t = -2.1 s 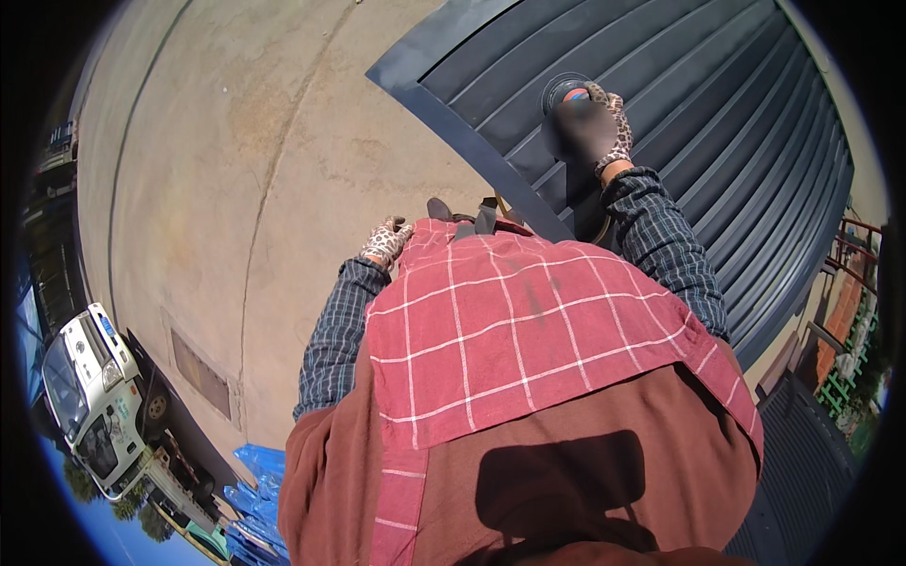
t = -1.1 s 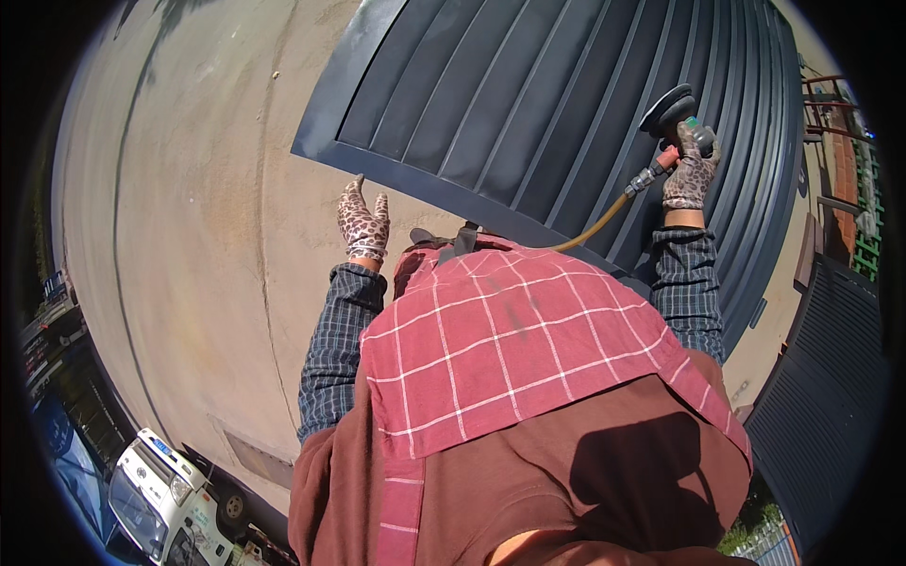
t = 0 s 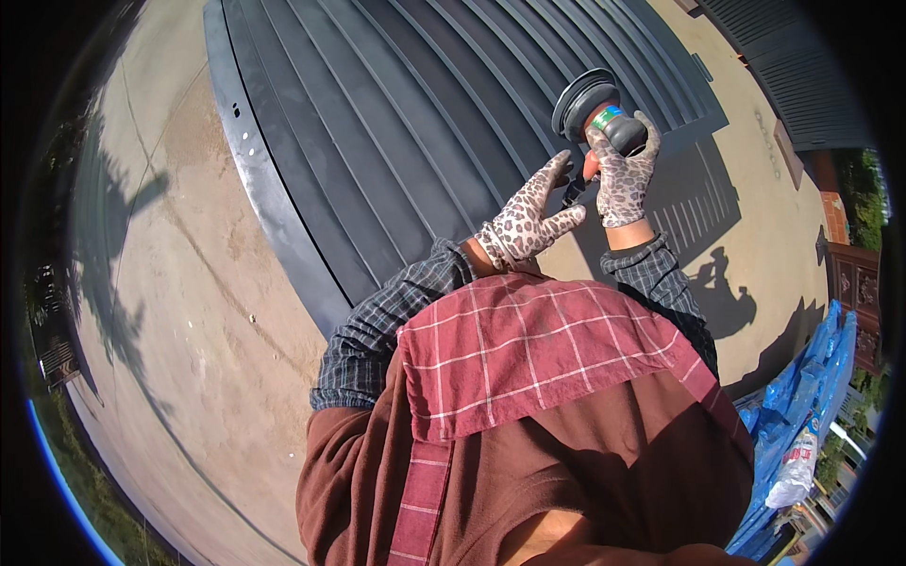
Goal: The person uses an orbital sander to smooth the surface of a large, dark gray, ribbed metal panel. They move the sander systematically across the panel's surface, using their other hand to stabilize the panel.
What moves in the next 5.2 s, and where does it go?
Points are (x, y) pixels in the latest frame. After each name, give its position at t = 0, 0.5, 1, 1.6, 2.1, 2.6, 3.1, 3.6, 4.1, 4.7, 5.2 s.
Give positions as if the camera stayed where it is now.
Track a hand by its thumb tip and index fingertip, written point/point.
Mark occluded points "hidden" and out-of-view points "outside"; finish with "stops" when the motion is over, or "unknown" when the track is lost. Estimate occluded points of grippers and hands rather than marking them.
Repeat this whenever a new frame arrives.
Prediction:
orange and black pneumatic orbital sander: (602, 117) (397, 128) (381, 156) (243, 129) (419, 144) (419, 147) (445, 192) (414, 152) (449, 197) (445, 189) (454, 204)
left hand: (581, 218)/(566, 157) (398, 165)/(395, 138) (367, 181)/(364, 148) (256, 145)/(206, 118) (428, 151)/(407, 110) (433, 152)/(413, 116) (448, 206)/(442, 158) (429, 158)/(412, 120) (450, 217)/(446, 170) (449, 207)/(446, 162) (450, 222)/(452, 174)
right hand: (584, 136)/(631, 117) (466, 221)/(463, 182) (441, 212)/(435, 187) (568, 136)/(592, 122) (613, 154)/(647, 159) (609, 154)/(643, 161) (600, 150)/(635, 156) stops

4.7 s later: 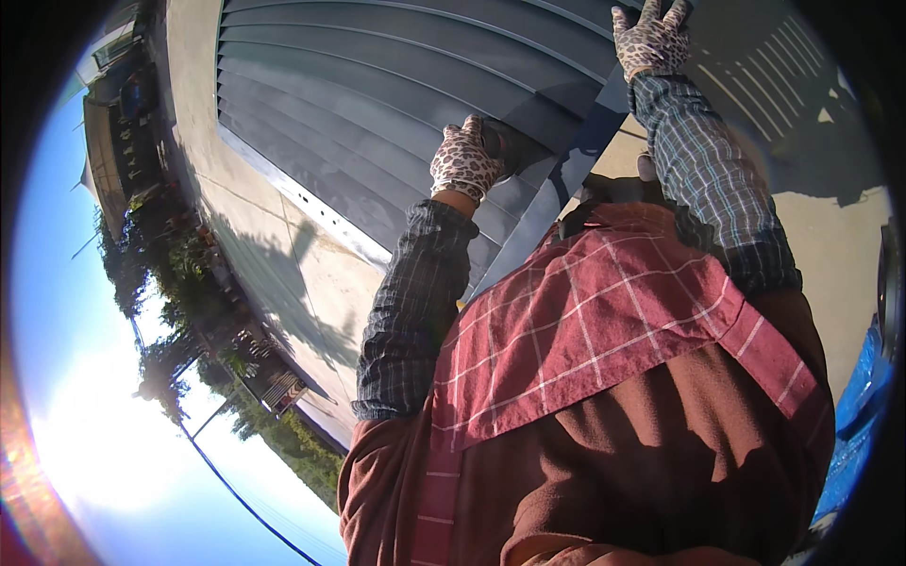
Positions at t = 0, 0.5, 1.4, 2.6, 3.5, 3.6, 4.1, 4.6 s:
orange and black pneumatic orbital sander: (490, 147) (506, 155) (491, 154) (471, 146) (508, 156) (477, 148) (404, 232) (505, 166)
left hand: (502, 162)/(476, 122) (511, 176)/(489, 129) (501, 176)/(482, 129) (479, 163)/(455, 121) (504, 177)/(483, 129) (486, 170)/(455, 132) (410, 228)/(396, 230) (539, 200)/(488, 185)
right hand: (620, 12)/outside (620, 11)/outside (618, 13)/outside (615, 12)/outside (616, 9)/outside (611, 7)/outside (584, 68)/(588, 40) (547, 215)/(546, 168)

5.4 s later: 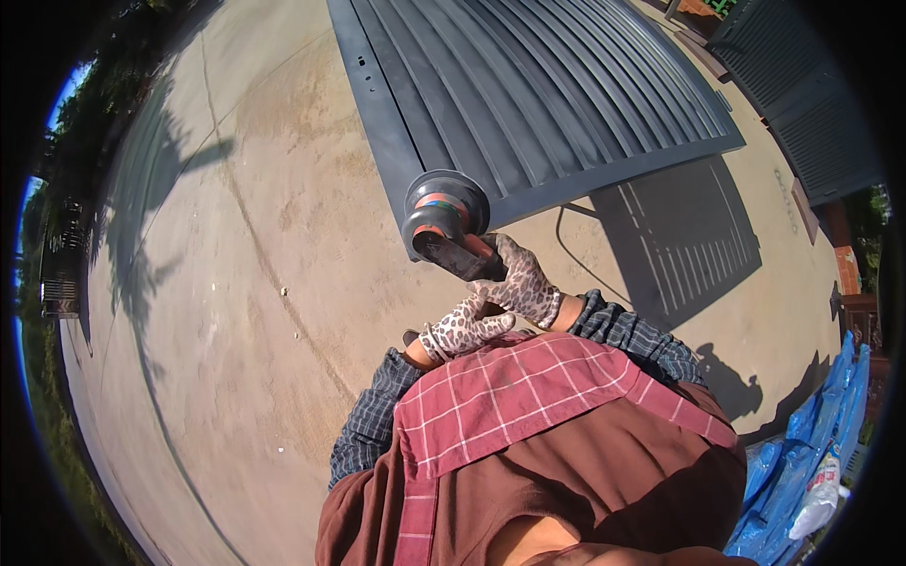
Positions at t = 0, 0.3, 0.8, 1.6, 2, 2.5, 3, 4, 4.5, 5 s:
orange and black pneumatic orbital sander: (443, 218) (430, 220) (499, 165) (658, 215) (701, 339) (719, 327) (718, 330) (707, 343) (704, 306) (703, 307)
left hand: (508, 316)/(516, 297) (447, 275)/(446, 256) (493, 232)/(491, 200) (537, 446)/(653, 361) unknown
right hand: (468, 288)/(473, 242) (447, 295)/(447, 246) (470, 239)/(527, 162) (662, 217)/(657, 210) (699, 346)/(701, 335) (723, 325)/(745, 341) (730, 325)/(739, 332) (716, 333)/(729, 345) (714, 289)/(730, 304) (714, 295)/(730, 309)

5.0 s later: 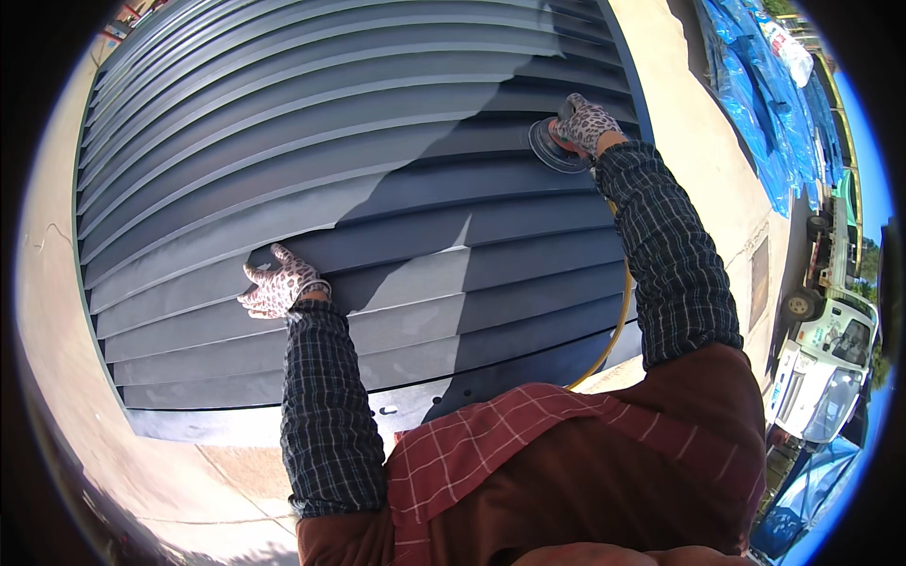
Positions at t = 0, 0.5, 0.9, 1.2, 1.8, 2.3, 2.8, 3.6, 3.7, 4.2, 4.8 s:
orange and black pneumatic orbital sander: (561, 140) (548, 139) (569, 138) (576, 141) (599, 146) (488, 141) (559, 139) (493, 137) (476, 138) (408, 146) (539, 137)
right hand: (554, 126)/(572, 99) (542, 125)/(557, 97) (561, 128)/(576, 105) (567, 131)/(582, 103) (586, 136)/(602, 108) (484, 134)/(489, 101) (548, 132)/(560, 102) (479, 131)/(491, 105) (466, 131)/(479, 99) (401, 139)/(411, 99) (523, 130)/(536, 98)

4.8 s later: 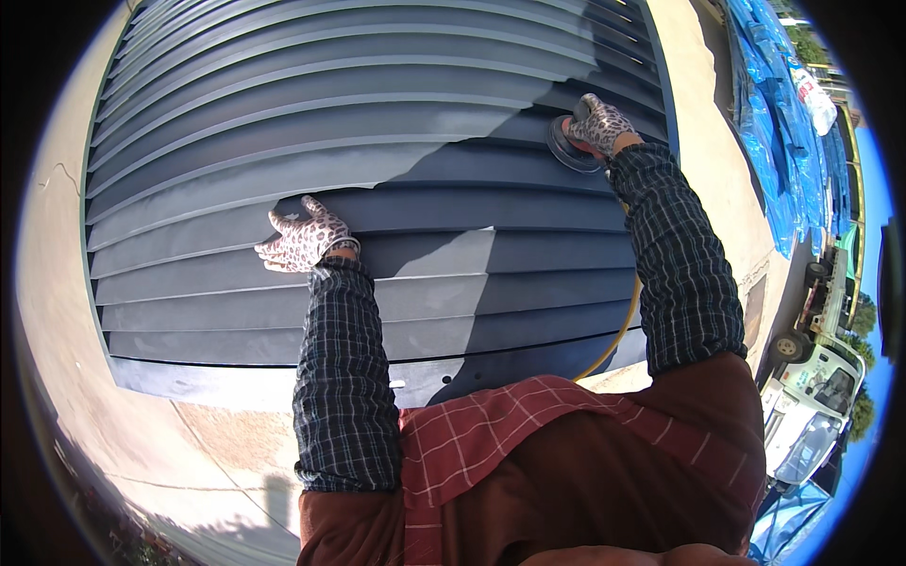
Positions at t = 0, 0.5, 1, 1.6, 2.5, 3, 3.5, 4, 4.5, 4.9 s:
orange and black pneumatic orbital sander: (578, 137) (476, 125) (516, 131) (530, 131) (478, 127) (554, 131) (500, 123) (390, 125) (563, 136) (635, 160)
right hand: (564, 128)/(579, 100) (473, 118)/(480, 89) (510, 126)/(515, 95) (523, 128)/(530, 105) (466, 120)/(471, 84) (544, 129)/(553, 98) (490, 123)/(503, 89) (394, 117)/(397, 84) (555, 129)/(568, 99) (631, 154)/(650, 131)

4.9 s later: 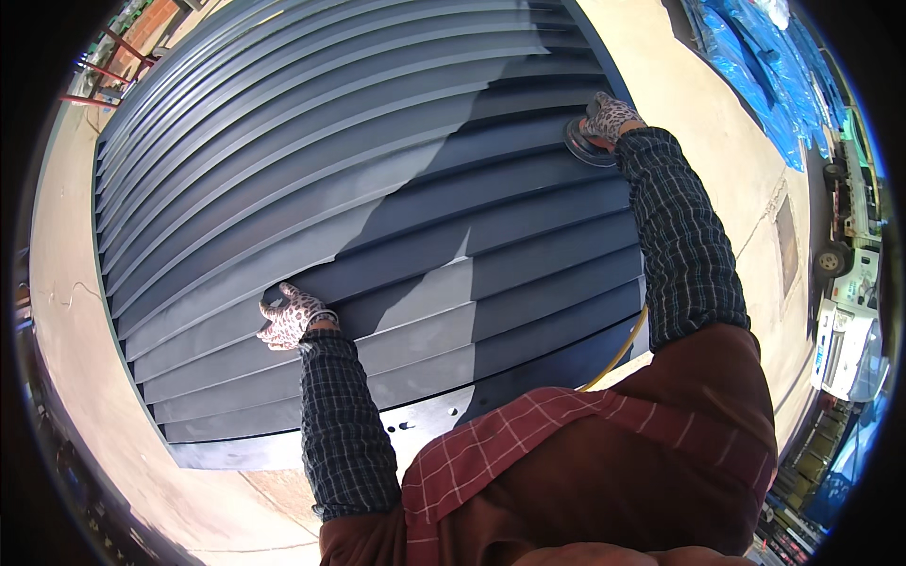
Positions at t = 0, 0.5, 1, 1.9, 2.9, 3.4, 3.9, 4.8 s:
orange and black pneumatic orbital sander: (593, 134) (581, 133) (434, 158) (502, 143) (418, 156) (391, 169) (325, 192) (385, 167)
left hand: (281, 284)/(260, 305) (282, 286)/(262, 302) (290, 279)/(266, 301) (230, 318)/(218, 345) stops
right hand: (585, 130)/(599, 97) (571, 128)/(582, 95) (419, 157)/(421, 121) (485, 141)/(494, 102) (401, 161)/(403, 122) (375, 166)/(383, 138) (311, 191)/(323, 148) (362, 171)/(370, 129)

